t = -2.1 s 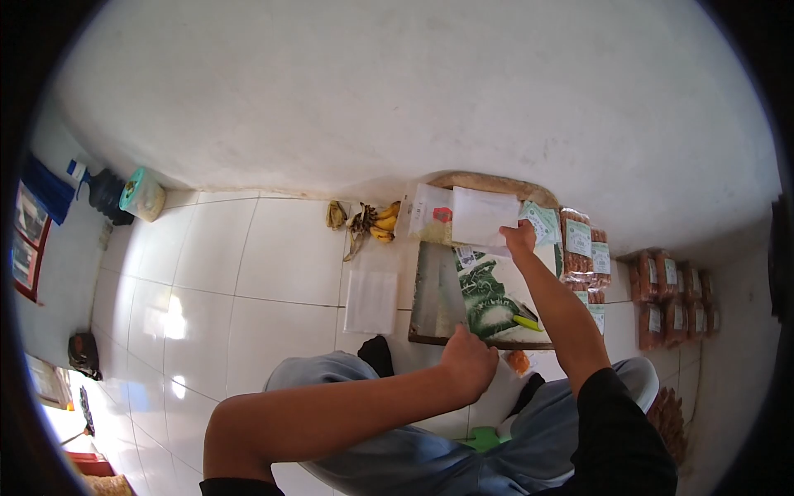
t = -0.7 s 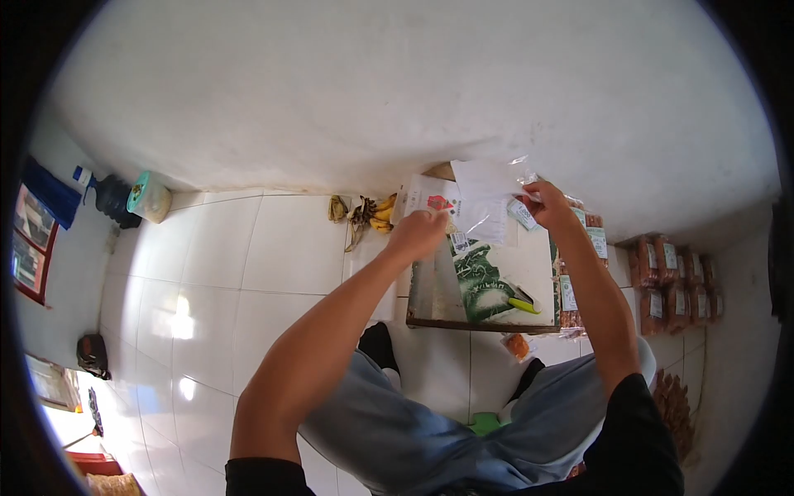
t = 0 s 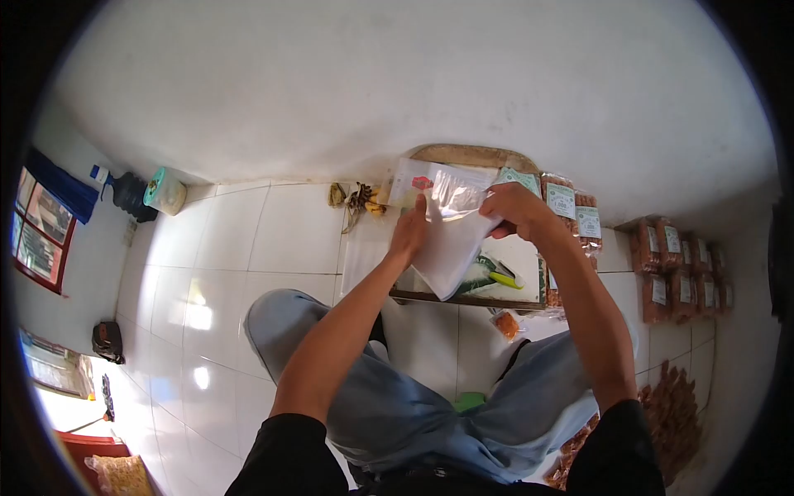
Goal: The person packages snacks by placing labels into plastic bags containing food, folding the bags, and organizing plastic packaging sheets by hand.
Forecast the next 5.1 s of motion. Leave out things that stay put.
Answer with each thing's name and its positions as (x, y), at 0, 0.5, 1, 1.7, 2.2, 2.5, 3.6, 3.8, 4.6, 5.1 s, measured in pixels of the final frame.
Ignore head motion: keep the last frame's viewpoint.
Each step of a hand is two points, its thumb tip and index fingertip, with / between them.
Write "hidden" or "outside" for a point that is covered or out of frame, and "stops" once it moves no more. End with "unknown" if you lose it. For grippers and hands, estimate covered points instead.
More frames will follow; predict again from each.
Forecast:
stack of clear plastic bags: (452, 229) (422, 230) (442, 220) (446, 234) (468, 239) (460, 239) (501, 194) (500, 186) (458, 185) (459, 186)
left hand: (426, 195)/(425, 226) (423, 215)/(444, 225) (409, 193)/(431, 210) (414, 196)/(436, 215) (422, 202)/(431, 223) (416, 205)/(433, 220) (440, 250)/(478, 246) (444, 233)/(463, 228) (409, 179)/(405, 179) (407, 170)/(392, 157)
right hand: (479, 208)/(483, 190) (476, 213)/(480, 224) (451, 272)/(454, 259) (465, 234)/(468, 234) (483, 248)/(476, 249) (484, 243)/(482, 242) (551, 171)/(542, 172) (551, 159)/(545, 161) (502, 186)/(503, 190) (513, 196)/(520, 200)

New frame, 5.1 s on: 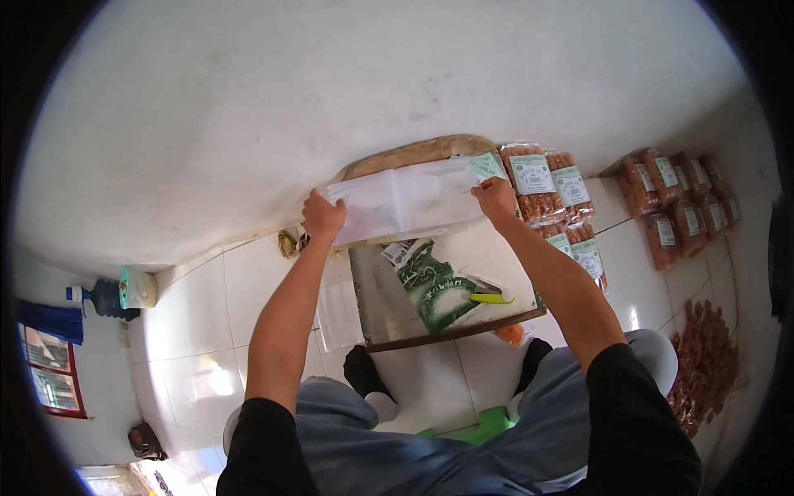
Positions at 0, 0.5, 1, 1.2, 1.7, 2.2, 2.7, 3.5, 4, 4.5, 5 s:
single clear plastic bag: hidden (433, 190) (441, 198) (451, 278) (459, 307) (446, 313) (479, 338) (450, 361) (483, 395) (467, 379) (420, 342)
left hand: (340, 203)/(319, 193) (370, 223)/(347, 203) (356, 246)/(325, 197) (418, 323)/(350, 191) (440, 319)/(434, 311) (432, 297)/(445, 265) (459, 318)/(487, 277) (506, 415)/(528, 388) (403, 401)/(343, 356) (382, 353)/(391, 346) (351, 344)/(356, 334)
right hand: (472, 190)/(482, 190) (482, 172)/(483, 174) (489, 150)/(490, 143) (535, 320)/(518, 306) (547, 320)/(545, 277) (546, 265)/(492, 287) (462, 336)/(435, 304) (469, 369)/(448, 343) (516, 419)/(473, 370) (508, 393)/(490, 344) (546, 350)/(487, 346)

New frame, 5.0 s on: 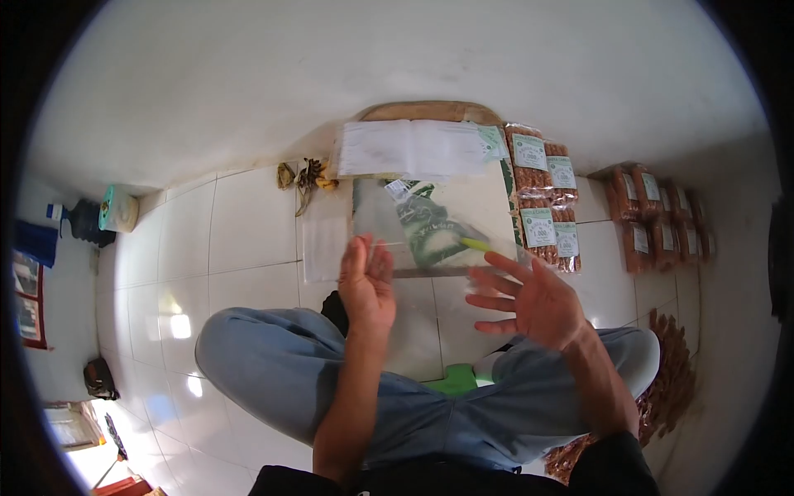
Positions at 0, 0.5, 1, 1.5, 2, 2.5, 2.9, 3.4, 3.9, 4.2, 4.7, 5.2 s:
single clear plastic bag: (428, 242) (414, 229) (442, 243) (448, 251) (464, 246) (427, 248) (435, 246) stops
bunch of small brown snack packets: hidden hidden hidden hidden hidden hidden (633, 354) (617, 357) (594, 340) (567, 325) (567, 319) (559, 319)
left hand: (359, 241)/(362, 236) (339, 219)/(337, 216) (340, 190)/(358, 186) (404, 200)/(390, 213) (376, 242)/(407, 254) (447, 287)/(451, 285) (452, 280)/(455, 280) (449, 273)/(451, 276) (461, 267)/(457, 268) (462, 268)/(460, 267) (456, 266)/(460, 269) (440, 269)/(442, 268)
right hand: (544, 249)/(487, 254) (593, 245)/(531, 234) (567, 271)/(544, 251) (571, 278)/(548, 261) (571, 277)/(549, 260) (494, 301)/(482, 296) (637, 316)/(638, 316) (623, 349)/(625, 350) (600, 326)/(615, 333) (574, 309)/(583, 313) (550, 306)/(563, 296) (556, 311)/(566, 310)

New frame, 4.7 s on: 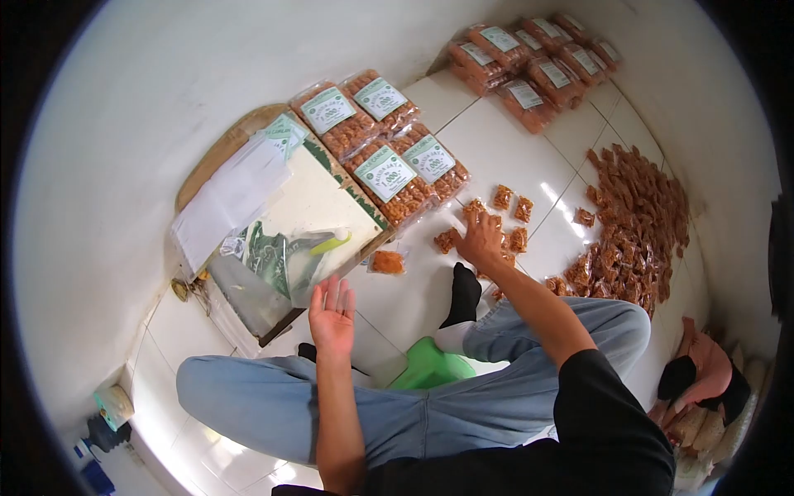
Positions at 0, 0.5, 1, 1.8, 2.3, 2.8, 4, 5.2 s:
bunch of small brown snack packets: (486, 236) (482, 238) (461, 235) (457, 241) (463, 226) (473, 230) (355, 319) (305, 362)
left hand: (315, 286)/(325, 282) (308, 296)/(316, 289) (292, 309)/(298, 299) (292, 303)/(300, 296) (293, 302)/(301, 295) (291, 303)/(300, 295) (346, 330)/(327, 297) (275, 356)/(282, 337)
right hand: (459, 236)/(467, 215) (471, 234)/(483, 224) (452, 234)/(446, 221) (452, 252)/(434, 226) (459, 241)/(455, 225) (477, 248)/(463, 233) (365, 336)/(356, 281) (308, 391)/(293, 342)

